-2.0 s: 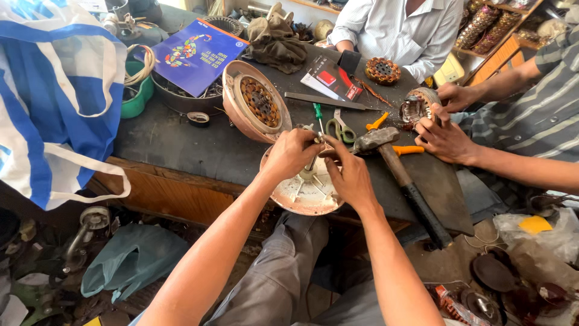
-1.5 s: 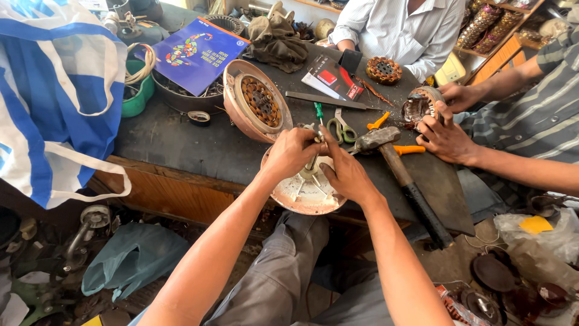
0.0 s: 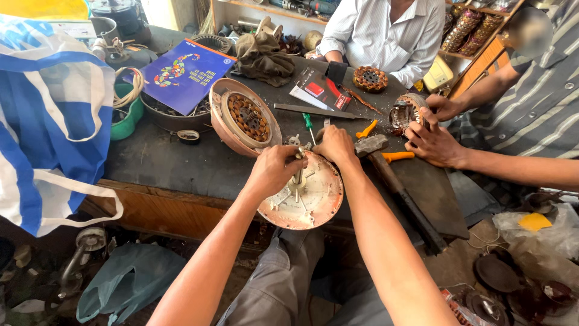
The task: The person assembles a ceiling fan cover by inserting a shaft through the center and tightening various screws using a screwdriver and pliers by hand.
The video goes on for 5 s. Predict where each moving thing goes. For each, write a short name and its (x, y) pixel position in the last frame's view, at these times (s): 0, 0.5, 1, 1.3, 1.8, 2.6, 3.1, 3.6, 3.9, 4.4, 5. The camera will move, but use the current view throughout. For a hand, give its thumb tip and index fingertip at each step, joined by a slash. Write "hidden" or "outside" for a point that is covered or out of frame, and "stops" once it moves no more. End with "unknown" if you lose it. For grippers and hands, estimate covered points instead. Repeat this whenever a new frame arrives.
green-handled screwdriver: (312, 135) (318, 130) (328, 128) (374, 126) (369, 151) (369, 167) (362, 171) (350, 173) (345, 172) stops
left hand: (308, 161)/(302, 156) (304, 168)/(301, 163) (306, 167)/(303, 162) (306, 169)/(305, 160) (308, 167)/(304, 161) (308, 166)/(303, 161) (307, 166)/(304, 161) (304, 208)/(277, 152) (295, 198)/(275, 149) (282, 192)/(269, 152) (284, 188)/(271, 160)
right hand: (316, 149)/(319, 138) (319, 143)/(324, 137) (331, 132)/(326, 130) (372, 136)/(370, 129) (356, 156)/(361, 151) (354, 169)/(360, 165) (339, 173)/(340, 174) (347, 171)/(339, 177) stops

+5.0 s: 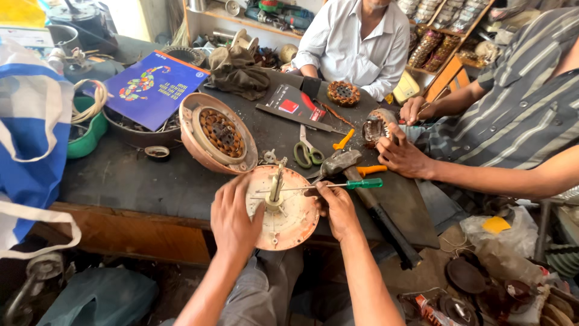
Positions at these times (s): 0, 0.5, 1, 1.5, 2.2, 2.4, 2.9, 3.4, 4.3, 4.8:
round pink fan cover with shaft: (274, 206) (271, 205) (269, 208) (268, 205) (266, 219) (274, 258) outside outside outside outside
green-handled screwdriver: (321, 187) (319, 185) (313, 178) (314, 179) (321, 197) (337, 251) outside outside outside outside
left hand: (260, 204)/(247, 176) (293, 248)/(283, 232) (286, 257)/(277, 235) (280, 231)/(253, 195) (266, 230)/(228, 182) (267, 275)/(242, 215) outside/(287, 291) outside/(278, 302) outside/(266, 305) outside/(266, 306)
right hand: (320, 183)/(315, 190) (319, 182)/(313, 188) (313, 175)/(312, 173) (315, 176)/(313, 177) (330, 188)/(319, 188) (348, 244)/(337, 238) outside outside outside outside

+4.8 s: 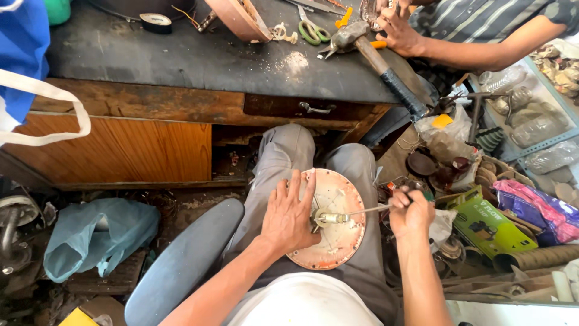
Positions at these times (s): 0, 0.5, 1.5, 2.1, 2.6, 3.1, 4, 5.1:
round pink fan cover with shaft: (320, 218) (319, 216) (317, 210) (317, 217) (318, 211) (320, 199) (314, 202) (318, 199)
green-handled screwdriver: (380, 207) (364, 186) (342, 167) (344, 195) (335, 195) (326, 181) (316, 206) (318, 203)
left hand: (312, 236)/(309, 173) (312, 233)/(308, 172) (315, 228)/(298, 168) (318, 235)/(307, 170) (310, 232)/(306, 168) (314, 220)/(298, 163) (317, 219)/(291, 164) (321, 212)/(294, 162)
right hand: (408, 191)/(411, 188) (384, 152)/(388, 151) (356, 120)/(360, 112) (364, 158)/(380, 144) (350, 157)/(359, 140) (327, 138)/(331, 119) (350, 193)/(357, 170) (305, 237)/(332, 199)

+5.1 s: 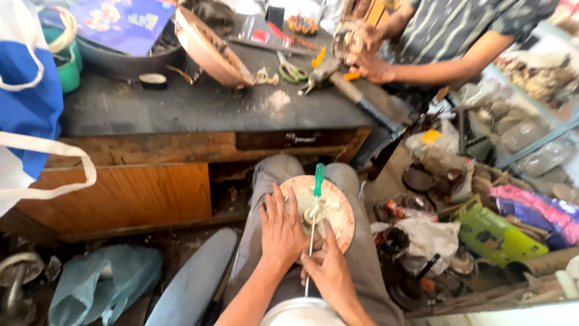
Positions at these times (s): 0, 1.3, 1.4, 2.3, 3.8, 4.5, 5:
round pink fan cover with shaft: (313, 217) (309, 212) (310, 211) (308, 215) (308, 226) (312, 223) (314, 234)
green-handled screwdriver: (314, 222) (314, 220) (316, 217) (313, 214) (316, 234) (319, 229) (320, 242)
left hand: (318, 230)/(287, 186) (320, 220)/(279, 183) (321, 218)/(279, 182) (317, 220)/(281, 186) (311, 233)/(300, 204) (315, 232)/(300, 203) (308, 246)/(299, 222)
right hand: (304, 256)/(327, 216) (317, 262)/(324, 205) (322, 260)/(324, 204) (321, 253)/(321, 222) (326, 244)/(319, 218) (329, 239)/(319, 212) (333, 249)/(323, 223)

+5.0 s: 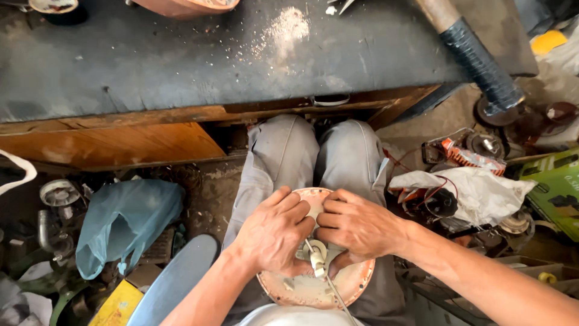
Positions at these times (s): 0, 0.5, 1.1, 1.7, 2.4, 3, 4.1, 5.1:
round pink fan cover with shaft: (317, 253) (321, 256) (326, 245) (349, 89) (338, 55) (330, 61) (343, 65) (342, 63)
green-handled screwdriver: (322, 267) (328, 273) (308, 236) (358, 110) (345, 53) (329, 42) (353, 24) (354, 21)
left hand: (305, 267)/(298, 233) (314, 274)/(303, 247) (312, 253)/(307, 241) (334, 108)/(332, 67) (348, 68)/outside (327, 113)/(318, 42) (323, 93)/(310, 63) (312, 94)/(320, 50)
right hand: (338, 276)/(332, 238) (344, 277)/(334, 243) (348, 271)/(336, 239) (367, 116)/(366, 65) (358, 93)/(363, 46) (352, 89)/(354, 42) (370, 66)/(391, 43) (388, 50)/(391, 48)

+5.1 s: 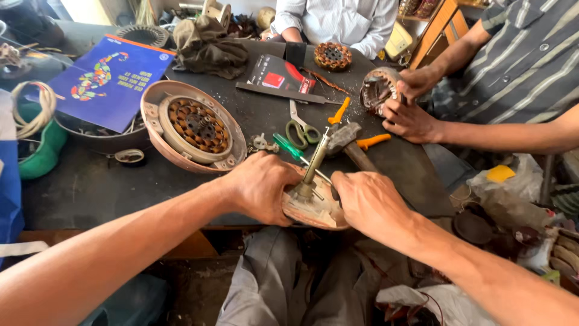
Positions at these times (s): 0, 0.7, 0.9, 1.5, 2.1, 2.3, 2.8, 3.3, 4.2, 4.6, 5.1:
round pink fan cover with shaft: (309, 197) (319, 196) (320, 197) (336, 185) (325, 211) (319, 216) (295, 202) (300, 213) (301, 222) (313, 218) (352, 206)
green-handled screwdriver: (317, 172) (322, 166) (320, 165) (328, 153) (332, 181) (316, 179) (286, 166) (300, 179) (278, 183) (302, 174) (370, 152)
left hand: (287, 219)/(294, 188) (297, 213)/(301, 187) (299, 210)/(312, 178) (318, 199)/(304, 178) (283, 221)/(307, 200) (290, 233)/(301, 215) (263, 217)/(268, 205) (268, 226)/(282, 210) (272, 232)/(280, 224) (292, 221)/(292, 209) (345, 221)/(341, 171)
right hand: (341, 190)/(343, 189) (353, 188)/(355, 185) (352, 187)/(353, 182) (360, 167)/(359, 162) (376, 215)/(368, 205) (354, 204)/(350, 198) (329, 180)/(323, 172) (327, 192)/(329, 174) (248, 185)/(237, 158) (269, 154)/(230, 122) (363, 128)/(356, 74)

